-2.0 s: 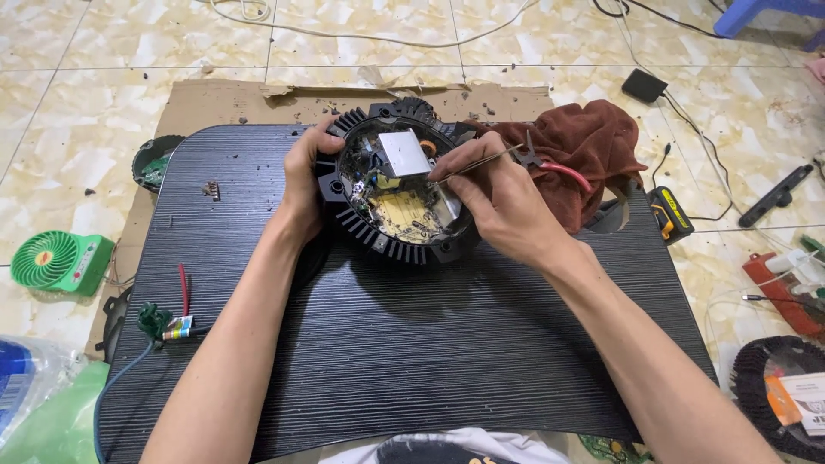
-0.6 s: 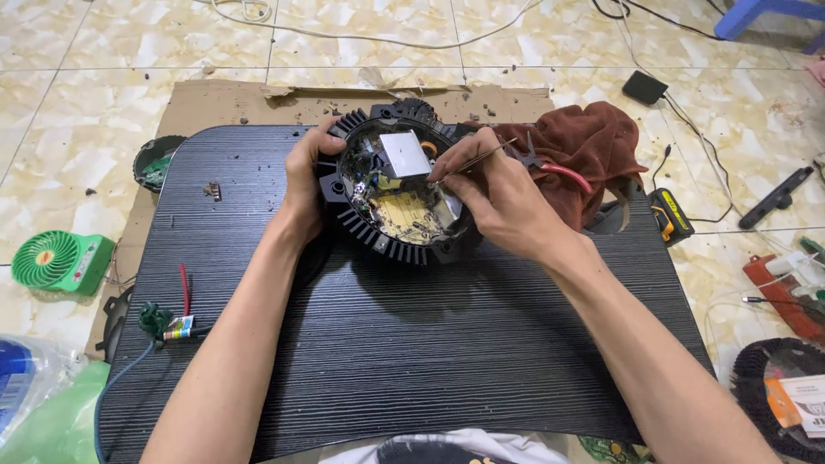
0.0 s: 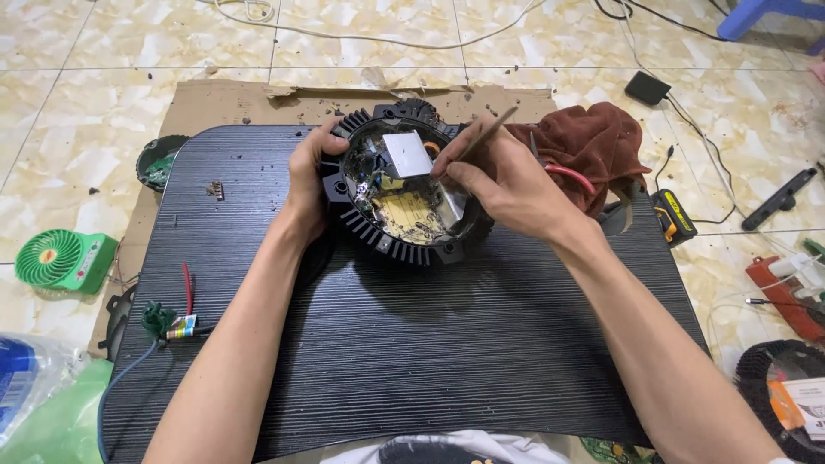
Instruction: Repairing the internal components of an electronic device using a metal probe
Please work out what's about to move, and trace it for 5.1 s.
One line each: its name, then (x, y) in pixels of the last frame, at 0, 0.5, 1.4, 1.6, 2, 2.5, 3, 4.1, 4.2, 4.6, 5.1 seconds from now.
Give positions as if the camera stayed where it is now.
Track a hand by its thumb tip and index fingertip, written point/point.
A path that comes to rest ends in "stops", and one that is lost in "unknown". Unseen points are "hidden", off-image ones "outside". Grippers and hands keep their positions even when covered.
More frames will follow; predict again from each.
metal tweezers: (474, 146) (473, 157) (475, 168) (475, 165) (472, 149) (457, 124) (475, 139) (483, 175) (487, 167) (484, 147) (462, 137)
right hand: (449, 173)/(441, 162) (443, 178)/(447, 164) (434, 178)/(452, 172) (433, 176)/(453, 171) (431, 172)/(447, 162) (432, 154)/(435, 143) (435, 165)/(443, 154) (446, 184)/(463, 173) (447, 181)/(465, 165) (450, 159)/(457, 153) (443, 149)/(445, 151)

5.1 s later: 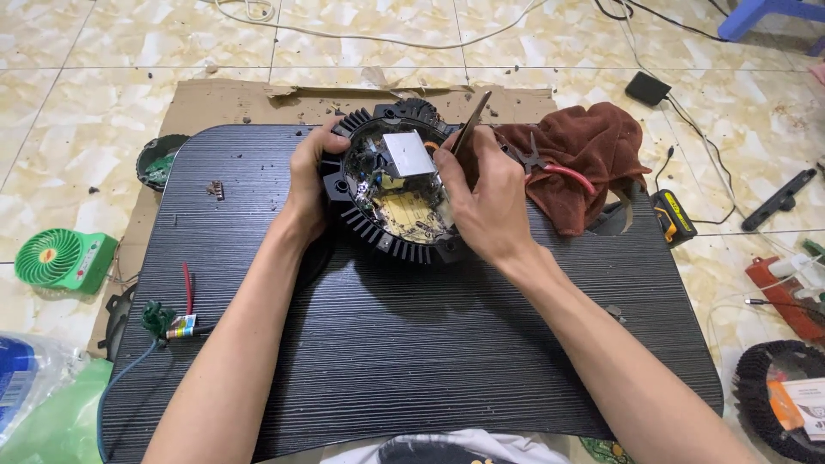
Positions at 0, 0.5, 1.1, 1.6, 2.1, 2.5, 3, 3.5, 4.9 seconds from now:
metal tweezers: (464, 135) (461, 132) (463, 135) (465, 133) (475, 136) (457, 122) (461, 123) (441, 118) (476, 216)
right hand: (445, 147)/(447, 150) (436, 142)/(442, 146) (437, 139)/(445, 143) (438, 137)/(444, 143) (444, 146)/(452, 152) (437, 143)/(445, 145) (433, 140)/(446, 146) (422, 141)/(433, 140) (439, 201)/(460, 215)

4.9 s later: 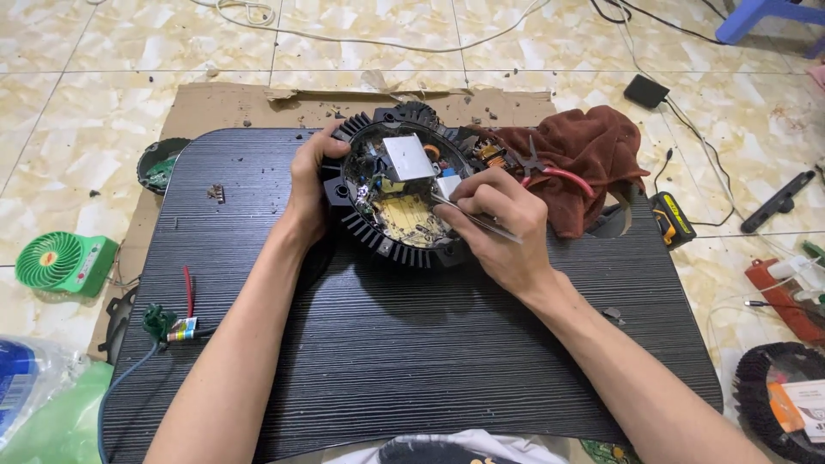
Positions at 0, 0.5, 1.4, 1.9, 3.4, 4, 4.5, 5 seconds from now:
metal tweezers: (476, 218) (473, 220) (486, 176) (463, 128) (488, 166) (480, 156) (474, 152) (478, 143)
right hand: (438, 202)/(460, 216) (437, 200)/(457, 216) (447, 186)/(466, 196) (431, 160)/(462, 146) (450, 189)/(461, 169) (451, 177)/(455, 159) (447, 170)/(448, 159) (452, 167)/(455, 152)

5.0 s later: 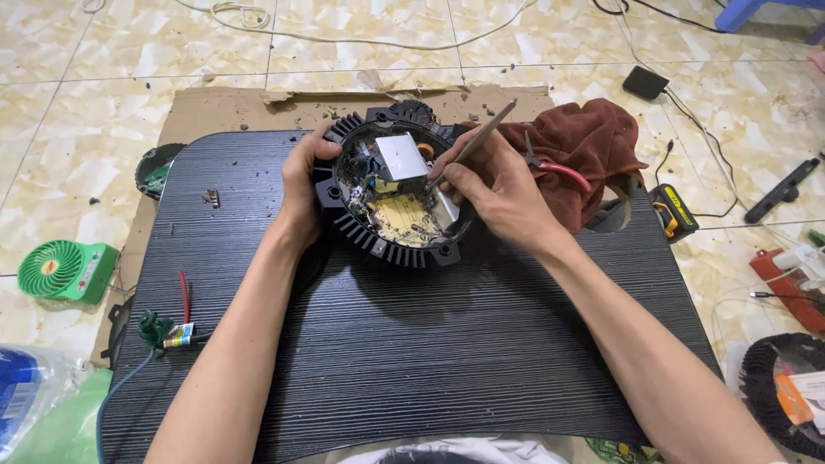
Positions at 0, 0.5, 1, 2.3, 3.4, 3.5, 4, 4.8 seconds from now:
metal tweezers: (473, 142) (484, 160) (483, 156) (469, 172) (450, 121) (444, 119) (485, 149) (469, 210)
left hand: (328, 145)/(350, 127) (324, 144)/(350, 135) (329, 136)/(351, 135) (336, 129)/(353, 129) (334, 128)/(359, 143) (338, 131)/(359, 127) (335, 129)/(356, 147) (338, 131)/(356, 154)
right hand: (447, 167)/(450, 152) (450, 175)/(457, 159) (447, 172)/(459, 155) (432, 179)/(442, 172) (438, 157)/(445, 149) (436, 154)/(442, 145) (437, 165)/(450, 153) (437, 201)/(452, 199)

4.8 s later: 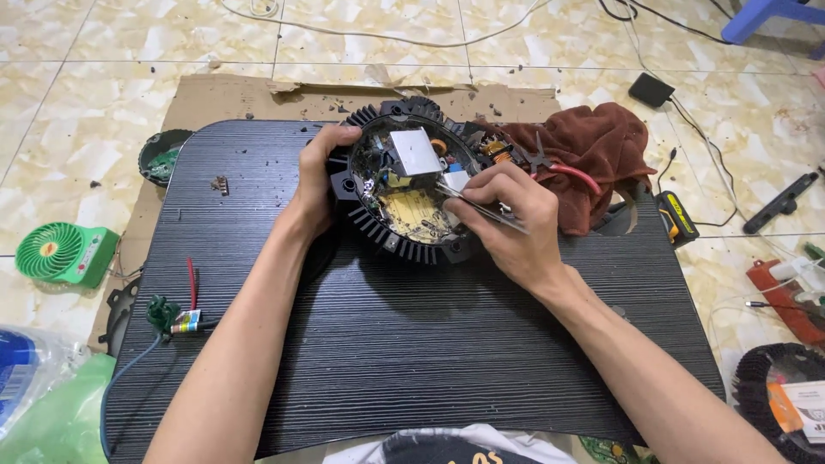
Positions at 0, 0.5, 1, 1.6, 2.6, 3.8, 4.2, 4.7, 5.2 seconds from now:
metal tweezers: (481, 209) (475, 218) (477, 219) (494, 163) (487, 204) (480, 222) (485, 204) (487, 174) (479, 157)
left hand: (350, 125)/(367, 149) (355, 127)/(356, 122) (350, 128)/(361, 121) (347, 132)/(362, 141) stops
right hand: (449, 198)/(463, 197) (447, 199)/(461, 210) (448, 197)/(465, 214) (462, 179)/(469, 184) (452, 198)/(473, 206) (448, 207)/(466, 216) (450, 197)/(468, 200) (444, 189)/(456, 174) (444, 168)/(452, 166)

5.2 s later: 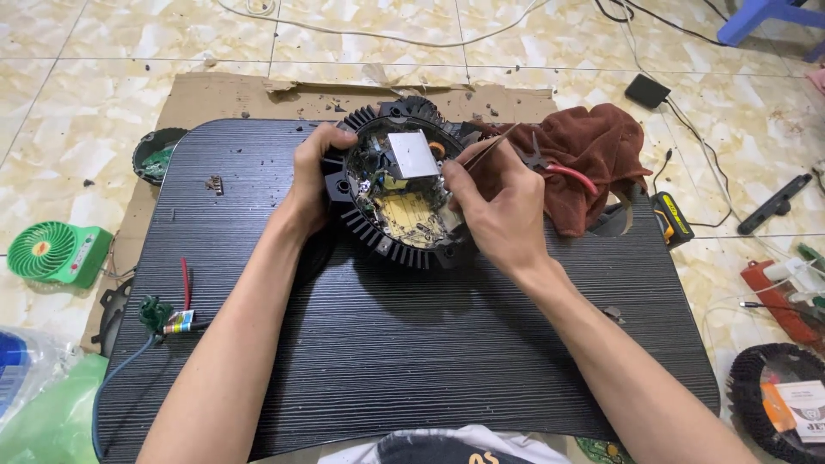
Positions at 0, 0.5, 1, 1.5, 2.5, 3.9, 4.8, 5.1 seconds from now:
metal tweezers: (480, 155) (479, 162) (475, 144) (453, 126) (469, 225) (504, 177) (513, 185) (515, 184)
left hand: (344, 131)/(356, 140) (347, 129)/(358, 141) (345, 132)/(361, 142) (349, 133)/(362, 147) (346, 129)/(362, 150) (343, 138)/(363, 136) (430, 195)/(433, 165) (429, 180)/(439, 170)
right hand: (445, 166)/(453, 164) (440, 166)/(446, 172) (445, 152)/(452, 157) (433, 144)/(440, 137) (438, 207)/(454, 219) (462, 177)/(488, 180) (491, 172)/(499, 182) (496, 164)/(502, 183)

